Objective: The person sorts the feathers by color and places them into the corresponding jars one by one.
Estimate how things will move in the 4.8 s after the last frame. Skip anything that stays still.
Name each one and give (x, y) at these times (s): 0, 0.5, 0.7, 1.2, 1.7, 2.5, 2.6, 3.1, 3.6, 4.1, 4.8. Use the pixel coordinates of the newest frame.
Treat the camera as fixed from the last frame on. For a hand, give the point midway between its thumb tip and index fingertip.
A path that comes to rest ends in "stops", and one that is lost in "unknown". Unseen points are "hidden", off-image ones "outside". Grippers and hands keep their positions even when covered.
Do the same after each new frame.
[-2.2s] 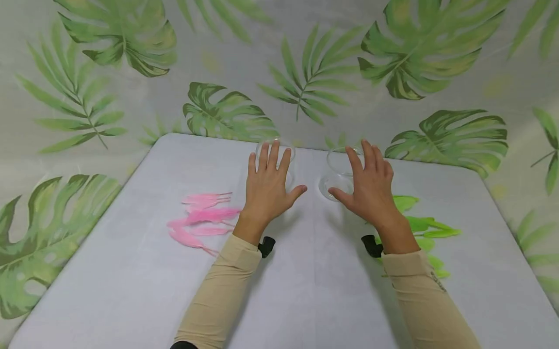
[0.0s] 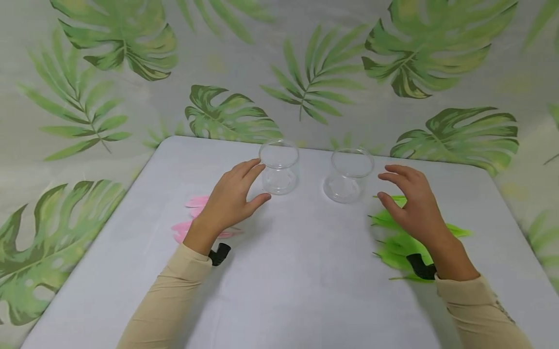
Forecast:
light pink feather: (197, 201) (197, 201) (197, 201) (197, 201) (197, 201) (197, 201) (197, 201) (197, 201) (197, 201) (215, 198) (232, 196)
left hand: (272, 180) (269, 175) (267, 170) (273, 179) (235, 180) (212, 182) (211, 183) (221, 200) (231, 193) stops
right hand: (383, 187) (389, 193) (396, 196) (381, 176) (362, 169) (351, 165) stops

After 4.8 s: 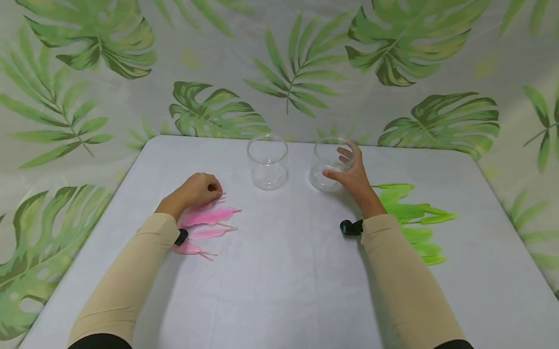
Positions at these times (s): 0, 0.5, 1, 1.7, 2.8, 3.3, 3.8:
light pink feather: (218, 195) (216, 187) (203, 146) (239, 160) (322, 127) (334, 149) (334, 157)
left hand: (225, 194) (221, 185) (216, 148) (247, 135) (321, 106) (333, 128) (335, 136)

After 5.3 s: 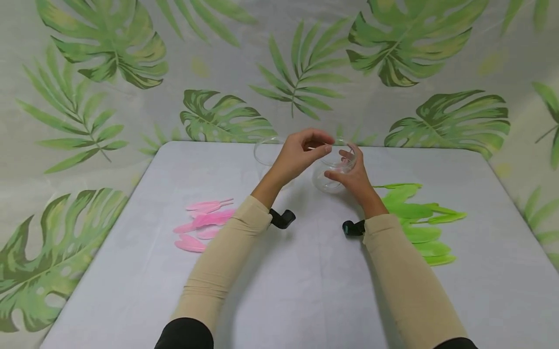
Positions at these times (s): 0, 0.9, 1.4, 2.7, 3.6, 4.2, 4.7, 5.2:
light pink feather: (207, 204) (207, 204) (207, 204) (228, 203) (227, 180) (258, 173) (276, 173) (286, 188)
left hand: (334, 146) (245, 185) (231, 199) (232, 200) (236, 182) (264, 175) (282, 172) (295, 169)

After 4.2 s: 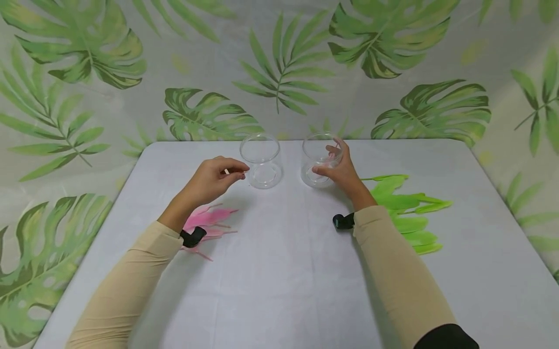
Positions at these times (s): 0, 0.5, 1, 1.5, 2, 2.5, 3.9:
light pink feather: (238, 173) (255, 173) (264, 187) (282, 176) (296, 128) (317, 143) (316, 151)
left hand: (250, 173) (268, 170) (280, 166) (290, 153) (304, 101) (317, 116) (322, 131)

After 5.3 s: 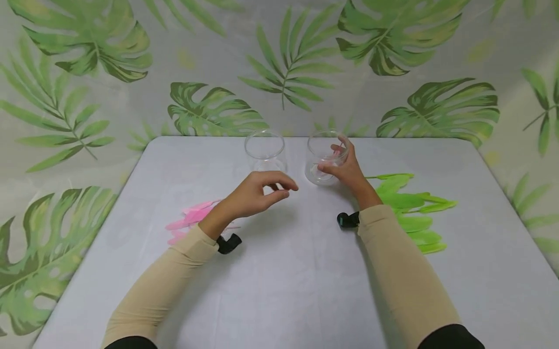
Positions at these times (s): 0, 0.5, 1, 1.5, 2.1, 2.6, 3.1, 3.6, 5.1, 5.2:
light pink feather: (200, 207) (200, 207) (200, 207) (200, 207) (217, 200) (206, 182) (225, 166) (302, 166) (307, 181) (309, 180)
left hand: (295, 190) (236, 198) (219, 197) (225, 201) (223, 201) (214, 184) (237, 167) (307, 167) (327, 160) (327, 159)

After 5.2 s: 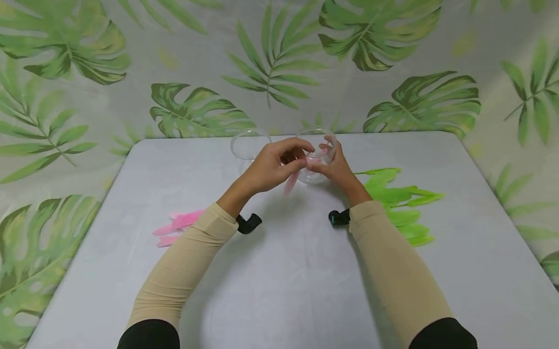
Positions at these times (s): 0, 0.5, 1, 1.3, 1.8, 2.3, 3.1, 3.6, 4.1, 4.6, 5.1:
light pink feather: (293, 180) (296, 162) (295, 138) (297, 130) (307, 139) (309, 147) (308, 148) (312, 162) stops
left hand: (312, 157) (316, 139) (312, 114) (309, 102) (311, 116) (314, 126) (316, 130) (316, 129) (302, 129) (255, 181) (226, 200)

